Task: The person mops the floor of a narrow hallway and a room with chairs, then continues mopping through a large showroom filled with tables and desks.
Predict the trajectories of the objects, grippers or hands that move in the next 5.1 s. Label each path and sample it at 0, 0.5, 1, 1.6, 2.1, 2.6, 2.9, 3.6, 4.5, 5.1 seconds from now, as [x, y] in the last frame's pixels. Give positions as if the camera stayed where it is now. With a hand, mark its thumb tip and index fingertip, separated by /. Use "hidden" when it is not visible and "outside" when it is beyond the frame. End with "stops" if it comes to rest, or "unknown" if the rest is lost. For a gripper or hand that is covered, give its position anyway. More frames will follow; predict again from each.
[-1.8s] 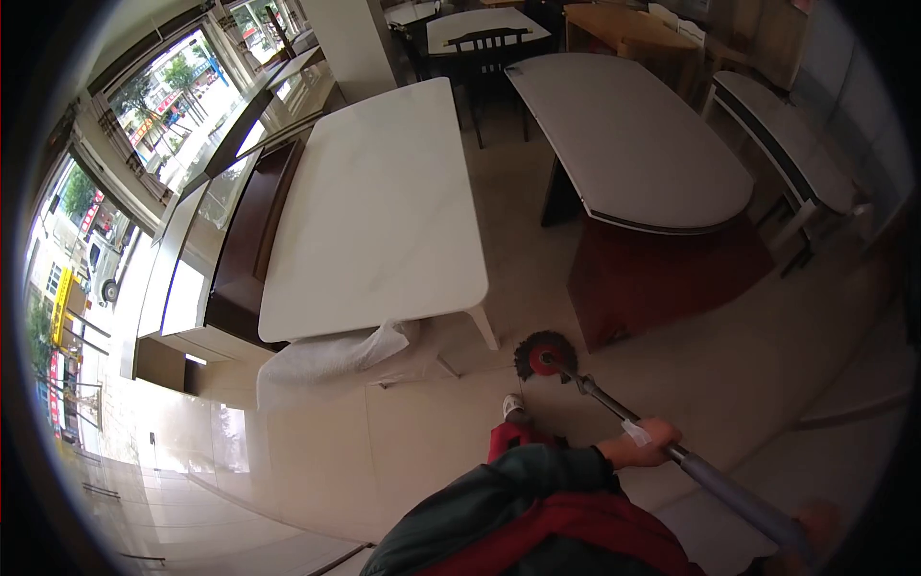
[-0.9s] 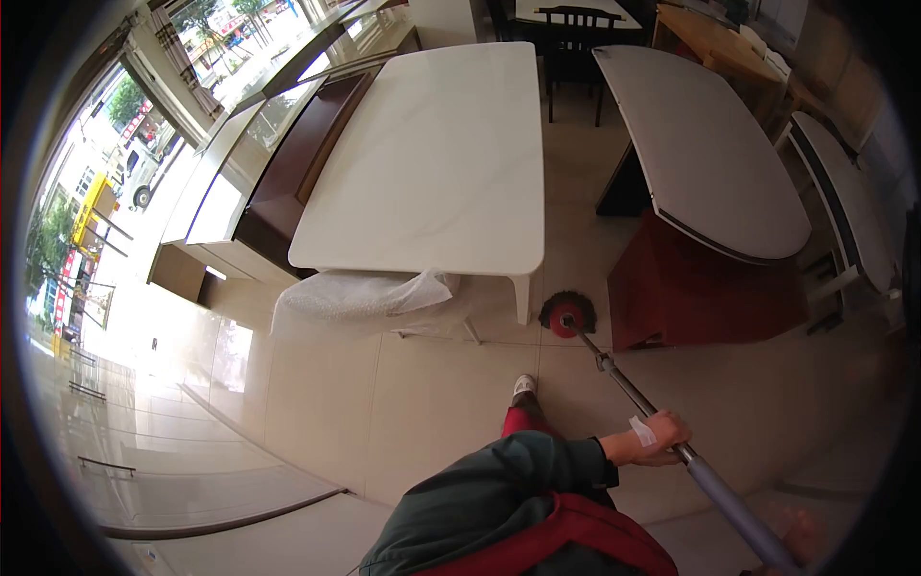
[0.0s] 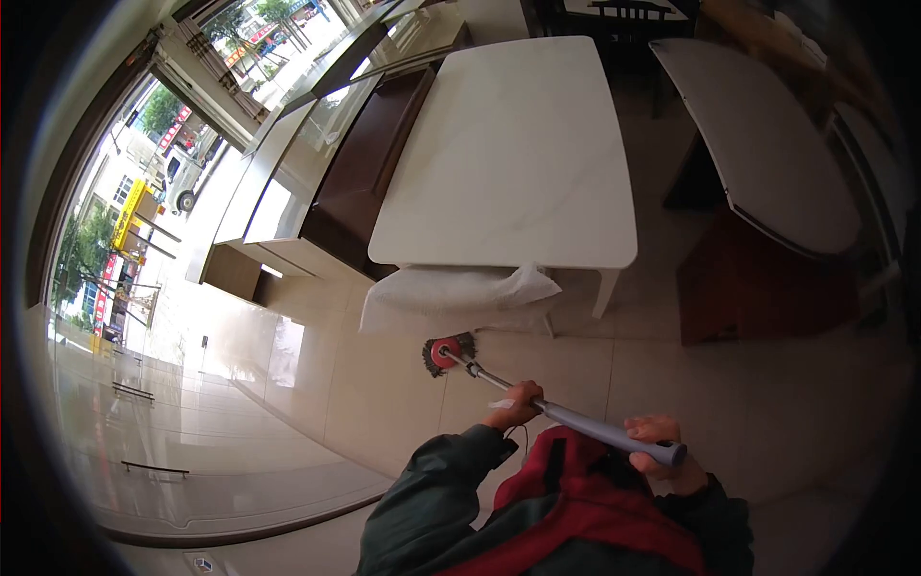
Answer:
spin mop with red head and grey handle: [504, 386] [625, 419] [762, 503] [780, 461] [769, 505] [735, 527] [636, 565] [338, 533] [540, 520] [418, 557]
left hand: [542, 408]/[540, 401] [626, 467]/[631, 455] [707, 542]/[713, 538] [733, 483]/[738, 485] [711, 532]/[715, 527] [681, 528]/[692, 535] [581, 548]/[589, 559] [310, 479]/[315, 486] [516, 504]/[522, 504] [426, 539]/[429, 542]
right hand: [636, 456]/[642, 434] [769, 534]/[769, 529] unknown

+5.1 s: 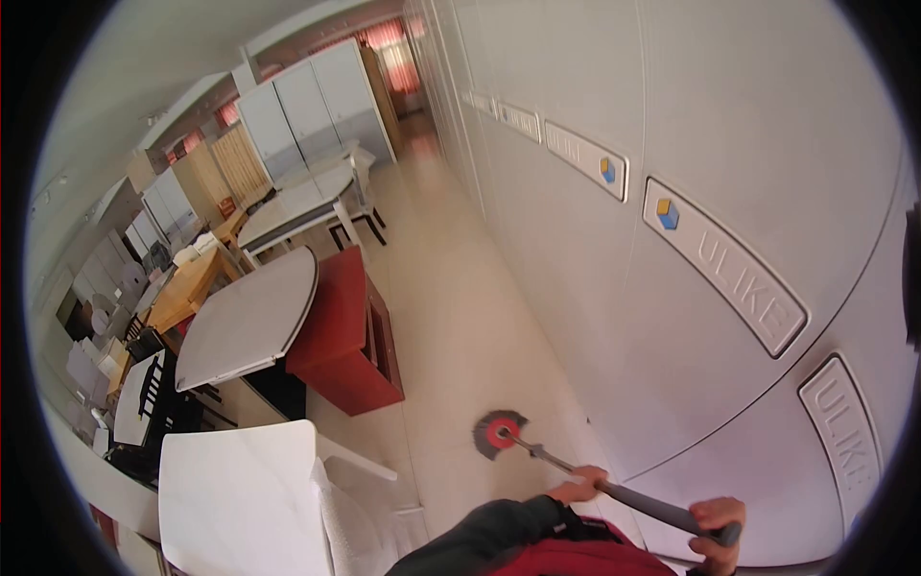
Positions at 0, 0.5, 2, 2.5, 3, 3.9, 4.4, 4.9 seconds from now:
spin mop with red head and grey handle: [567, 468] [575, 523] outside outside hidden hidden hidden hidden
left hand: [599, 488]/[599, 484] [611, 522]/[608, 517] outside outside unknown
right hand: [697, 544]/[709, 524] outside unknown

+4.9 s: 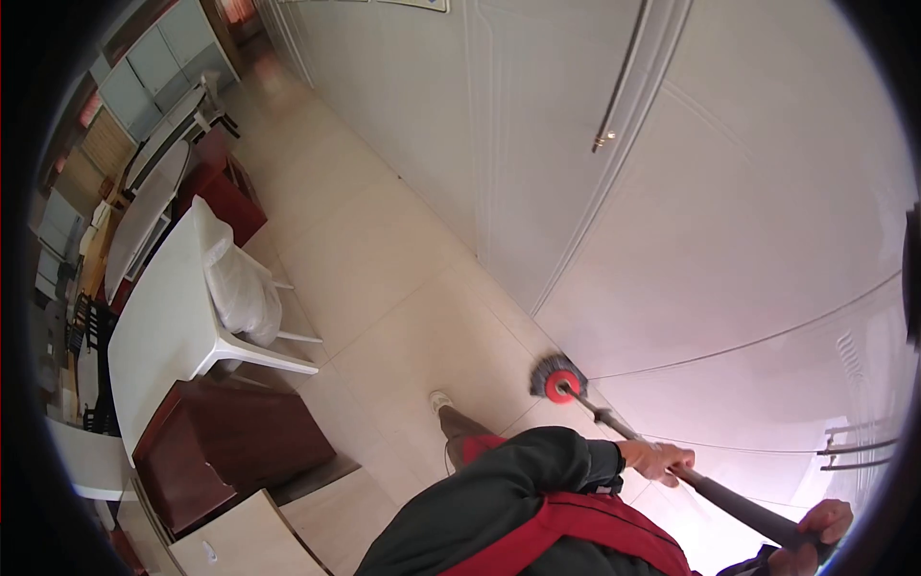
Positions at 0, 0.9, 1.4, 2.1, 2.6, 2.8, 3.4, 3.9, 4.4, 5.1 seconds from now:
spin mop with red head and grey handle: [630, 435] [468, 475] [472, 511] [545, 557] outside outside [683, 562] outside outside outside
left hand: [672, 487]/[686, 467] [525, 456]/[519, 453] [541, 479]/[536, 478] [609, 528]/[606, 525] [562, 570]/[559, 569] [619, 551]/[612, 555] [717, 530]/[712, 528] outside outside outside
right hand: [794, 560]/[815, 543] [667, 541]/[681, 534] [693, 568]/[697, 569] unknown

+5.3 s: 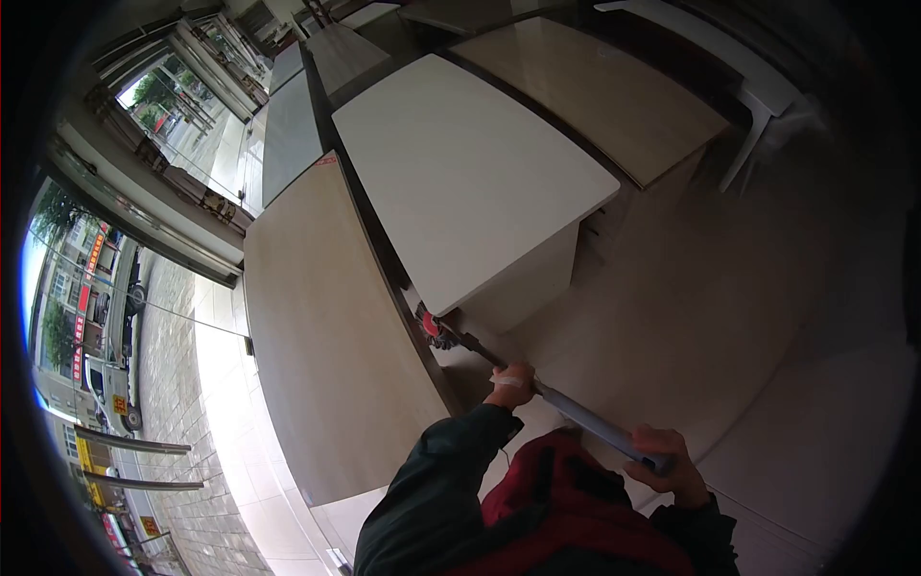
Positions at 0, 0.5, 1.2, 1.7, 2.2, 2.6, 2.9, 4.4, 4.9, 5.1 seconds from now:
spin mop with red head and grey handle: [495, 360] [656, 483] outside outside [509, 572] outside outside outside outside outside
left hand: [531, 390]/[527, 378] [634, 502]/[636, 500] outside outside [510, 563]/[511, 560] outside outside outside outside/[379, 574] outside
right hand: [628, 469]/[638, 447] outside unknown

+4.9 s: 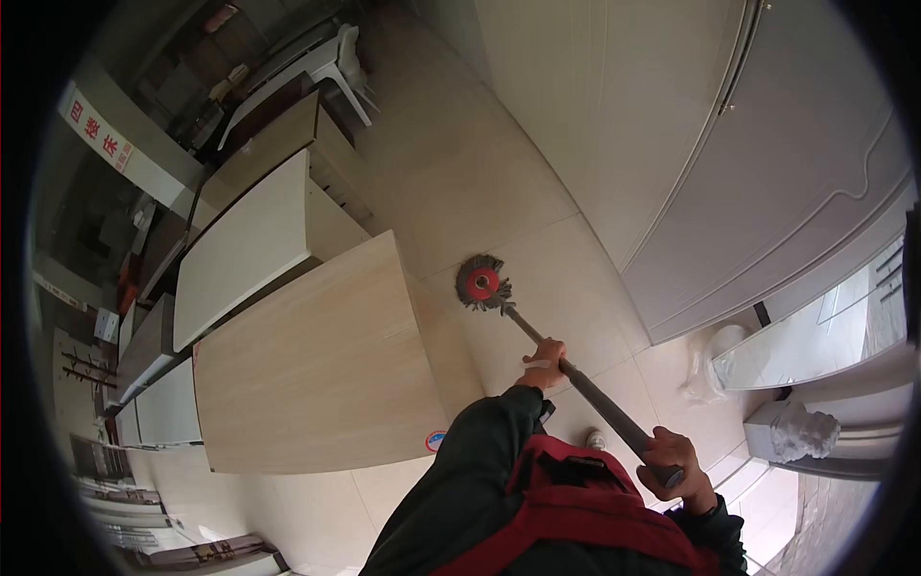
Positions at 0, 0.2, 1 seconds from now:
spin mop with red head and grey handle: [534, 336] [567, 380] [508, 523]
left hand: [570, 366]/[561, 358] [612, 393]/[598, 387] [569, 493]/[558, 489]
right hand: [644, 469]/[649, 465] [708, 495]/[714, 487] [693, 478]/[690, 462]

